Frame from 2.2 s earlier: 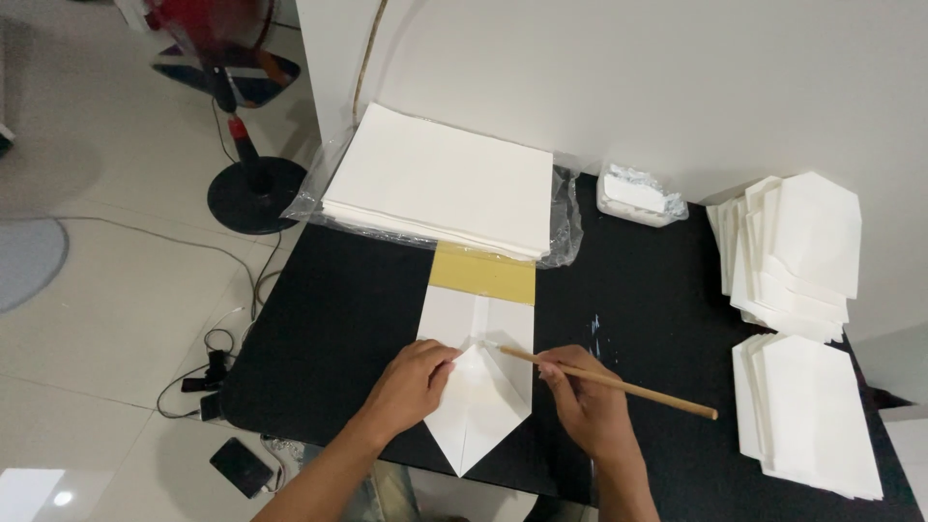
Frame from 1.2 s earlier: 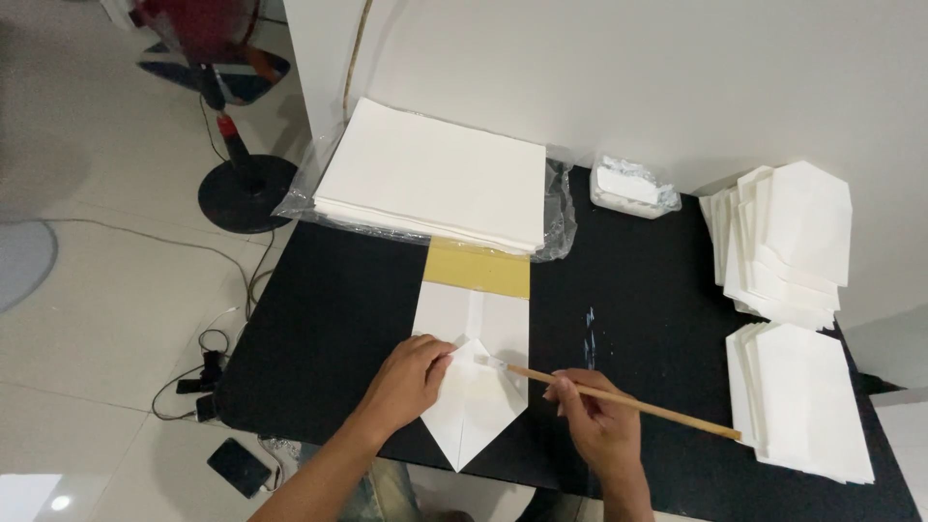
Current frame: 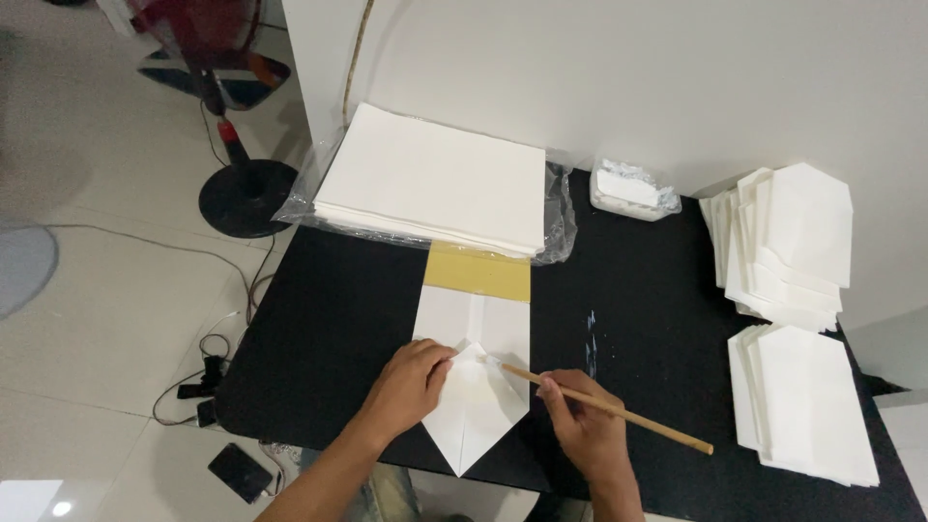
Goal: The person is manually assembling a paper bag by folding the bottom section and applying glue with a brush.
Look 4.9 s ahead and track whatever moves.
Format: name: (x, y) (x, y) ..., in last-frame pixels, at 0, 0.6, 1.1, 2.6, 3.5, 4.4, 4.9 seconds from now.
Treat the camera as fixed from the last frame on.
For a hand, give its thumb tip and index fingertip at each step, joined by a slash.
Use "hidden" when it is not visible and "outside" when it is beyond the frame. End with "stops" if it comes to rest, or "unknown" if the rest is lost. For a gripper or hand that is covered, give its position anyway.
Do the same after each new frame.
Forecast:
wooden-handled glue brush: (600, 405) (613, 401) (611, 403) (564, 402) (588, 412) (604, 414) (600, 415)
left hand: (447, 364)/(456, 356) (448, 364)/(457, 355) (450, 377)/(461, 342) (445, 390)/(421, 301) (450, 392)/(444, 315) (450, 393)/(454, 330) (450, 394)/(452, 325)
right hand: (543, 384)/(542, 379) (558, 375)/(551, 376) (559, 385)/(558, 376) (518, 391)/(522, 382) (538, 396)/(542, 390) (551, 395)/(550, 391) (547, 397)/(550, 391)

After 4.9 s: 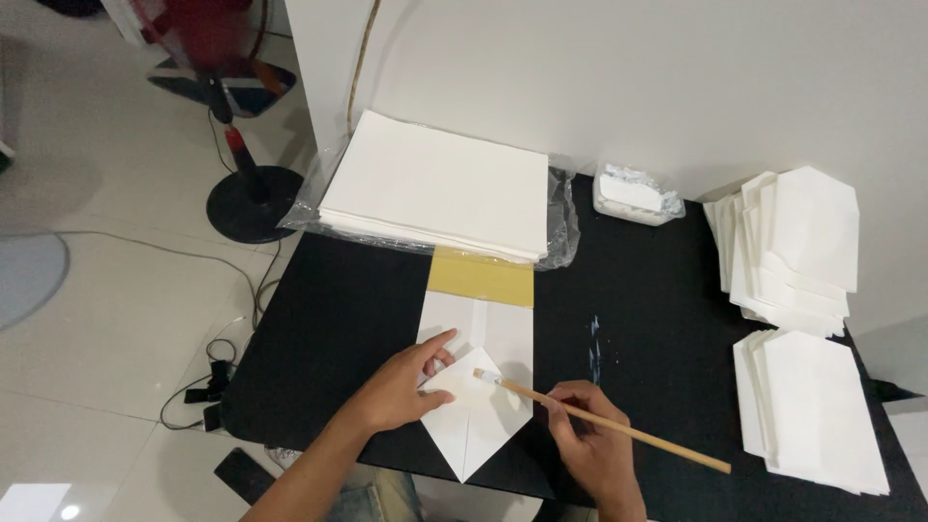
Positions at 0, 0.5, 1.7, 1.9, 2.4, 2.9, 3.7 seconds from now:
left hand: (451, 399)/(453, 330) (450, 398)/(459, 330) (447, 382)/(453, 328) stops

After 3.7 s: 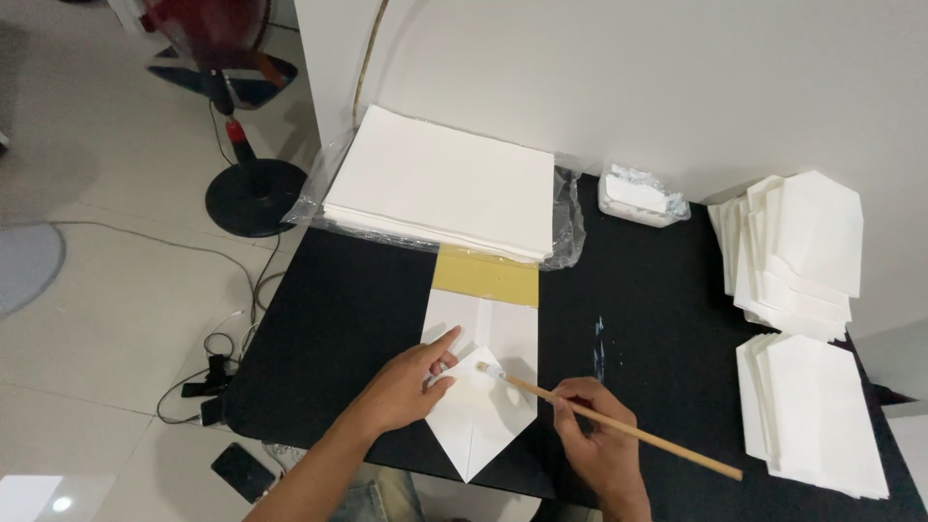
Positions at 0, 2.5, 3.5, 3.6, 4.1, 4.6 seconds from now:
wooden-handled glue brush: (609, 422) (723, 214) (588, 423) stops
white paper bag with yellow band: (481, 357) (452, 368) (478, 358) stops
left hand: (450, 382)/(457, 327) (426, 389)/(430, 366) (448, 379)/(456, 335) stops
right hand: (556, 401)/(554, 393) (703, 197)/(701, 196) (542, 407)/(546, 411) stops

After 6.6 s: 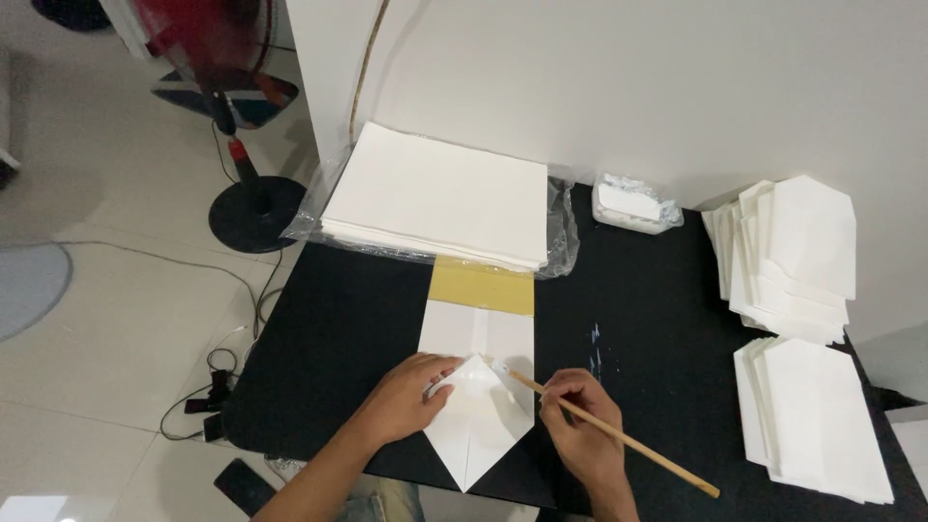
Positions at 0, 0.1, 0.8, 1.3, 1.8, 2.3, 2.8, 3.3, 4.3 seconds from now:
wooden-handled glue brush: (605, 428) (607, 427) (599, 436) (629, 445) (591, 440) (588, 441) (604, 443) (617, 448) (599, 424)
right hand: (546, 390)/(548, 395) (547, 397)/(549, 398) (541, 410)/(543, 408) (564, 410)/(563, 410) (531, 413)/(534, 411) (529, 412)/(530, 412) (549, 411)/(549, 414) (554, 408)/(553, 406) (542, 395)/(540, 390)

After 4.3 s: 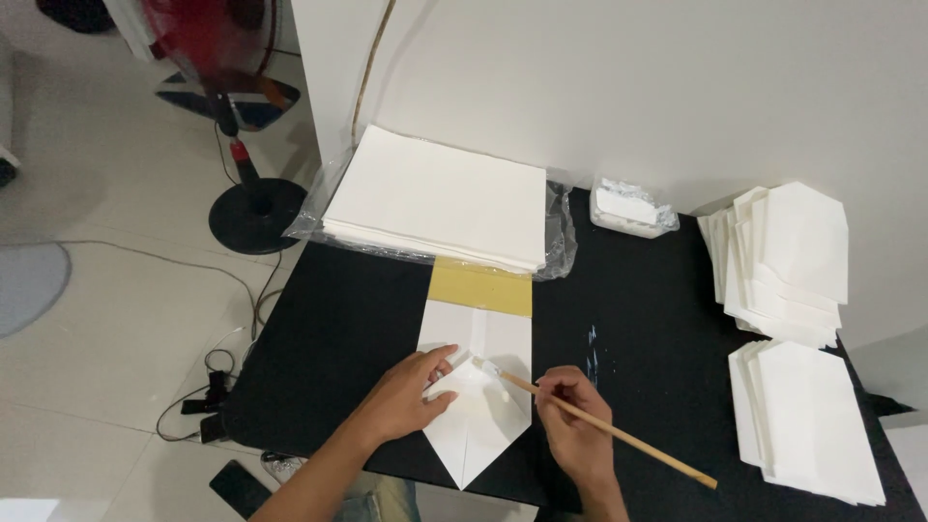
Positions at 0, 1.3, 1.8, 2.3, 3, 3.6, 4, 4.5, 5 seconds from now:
wooden-handled glue brush: (594, 422) (578, 435) (624, 445) (601, 435) (686, 301) (640, 227) stops
right hand: (539, 393)/(536, 388) (523, 409)/(524, 404) (559, 408)/(556, 404) (544, 407)/(537, 403) (661, 283)/(660, 271) (629, 220)/(631, 213) (631, 247)/(658, 226) (514, 401)/(513, 364) (491, 423)/(480, 388)

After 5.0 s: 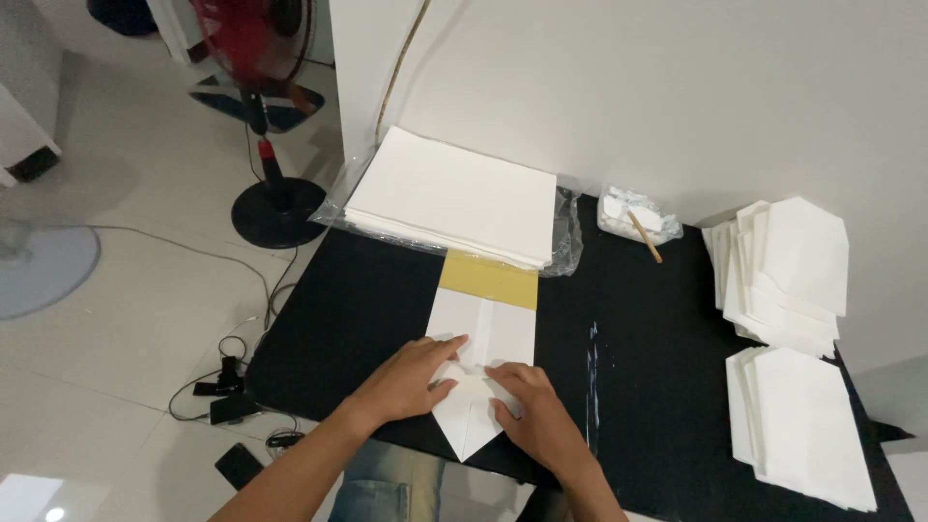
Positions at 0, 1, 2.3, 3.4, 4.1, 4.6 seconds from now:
left hand: (454, 385)/(466, 338) (467, 481)/(485, 395) (457, 466)/(459, 419) (451, 415)/(459, 418) (448, 426)/(466, 412) (462, 404)/(462, 386)
right hand: (493, 404)/(485, 371) (492, 410)/(490, 380) (471, 467)/(464, 441) (460, 433)/(469, 412) (482, 442)/(475, 423) (482, 413)/(493, 398)

